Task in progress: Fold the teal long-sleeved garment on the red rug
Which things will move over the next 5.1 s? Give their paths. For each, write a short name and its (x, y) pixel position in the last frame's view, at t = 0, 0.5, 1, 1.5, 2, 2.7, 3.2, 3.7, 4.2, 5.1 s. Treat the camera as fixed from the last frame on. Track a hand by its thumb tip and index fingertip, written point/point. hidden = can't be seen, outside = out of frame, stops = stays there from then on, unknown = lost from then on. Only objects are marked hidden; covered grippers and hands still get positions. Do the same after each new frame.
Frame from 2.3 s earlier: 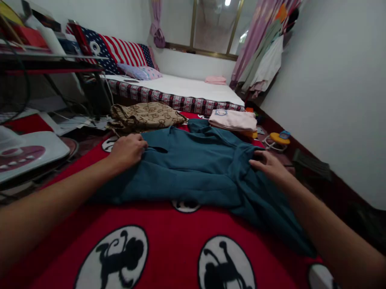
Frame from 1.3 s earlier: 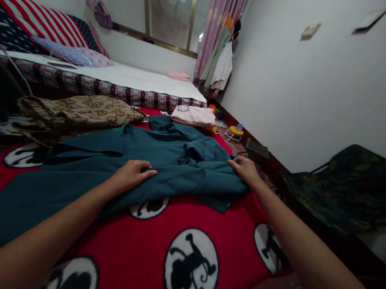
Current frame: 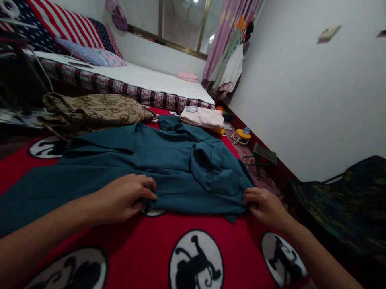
teal long-sleeved garment: (162, 170) (157, 171) (159, 166) (158, 166) (161, 161) (162, 164) (160, 166) stops
left hand: (142, 199)/(156, 203) (135, 176)/(136, 169) (139, 182)/(135, 178) (139, 176)/(137, 175) (146, 151)/(144, 148) (121, 197)/(132, 177) (59, 215)/(80, 207) (82, 173)/(87, 170) (41, 184)/(45, 185) (106, 126)/(100, 109)
right hand: (257, 204)/(250, 208) (222, 177)/(221, 172) (201, 162)/(202, 149) (201, 148)/(203, 144) (223, 151)/(224, 154) (196, 195)/(187, 183) (202, 194)/(194, 196) (188, 187)/(180, 178) (167, 199)/(159, 184) (168, 197)/(161, 184)

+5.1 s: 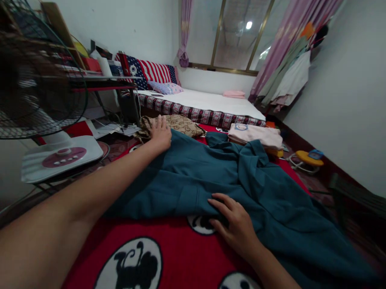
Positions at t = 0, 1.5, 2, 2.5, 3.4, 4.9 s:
teal long-sleeved garment: (208, 183) (208, 179) (208, 176) (213, 177) (213, 182) (212, 186)
left hand: (170, 140)/(169, 127) (225, 187)/(234, 189) (232, 198)/(244, 202) (239, 207)/(248, 211) (197, 157)/(187, 153) (168, 164)/(172, 165)
right hand: (213, 216)/(208, 200) (266, 168)/(270, 158) (286, 143)/(289, 147) (262, 115)/(263, 102) (261, 199)/(253, 185) (290, 223)/(293, 213)

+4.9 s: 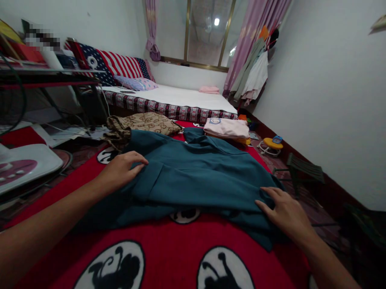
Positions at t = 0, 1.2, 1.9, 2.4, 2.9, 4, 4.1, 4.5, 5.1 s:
teal long-sleeved garment: (190, 178) (189, 178) (186, 177) (183, 179) (188, 178) (188, 177) (188, 177) (188, 178) (185, 185)
left hand: (144, 164)/(148, 164) (194, 168)/(197, 163) (199, 168)/(196, 159) (199, 168)/(196, 158) (195, 162)/(195, 158) (195, 196)/(197, 182) (184, 214)/(193, 190) (172, 198)/(188, 194) (155, 145)/(166, 134)
right hand: (256, 197)/(259, 189) (200, 198)/(193, 182) (198, 130)/(196, 126) (194, 134)/(194, 131) (245, 95)/(242, 97) (239, 216)/(227, 196) (242, 215)/(227, 197) (243, 204)/(231, 201) (225, 185)/(217, 166)

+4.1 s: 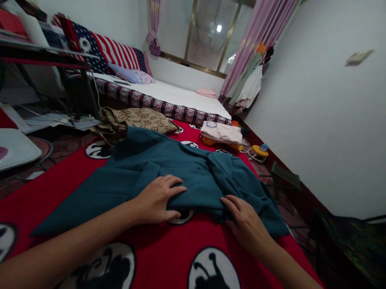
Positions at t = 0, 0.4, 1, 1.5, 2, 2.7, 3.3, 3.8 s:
teal long-sleeved garment: (184, 178) (184, 179) (179, 186) (178, 189) (180, 194) stops
left hand: (178, 215)/(188, 191) (168, 199)/(183, 195) (152, 143)/(164, 132) (142, 130)/(147, 130) unknown
right hand: (232, 217)/(221, 199) (235, 207)/(224, 203) (218, 188)/(212, 169) (247, 174)/(236, 164) (243, 209)/(236, 205) (254, 163)/(254, 161) (239, 176)/(230, 174) (243, 191)/(244, 193)

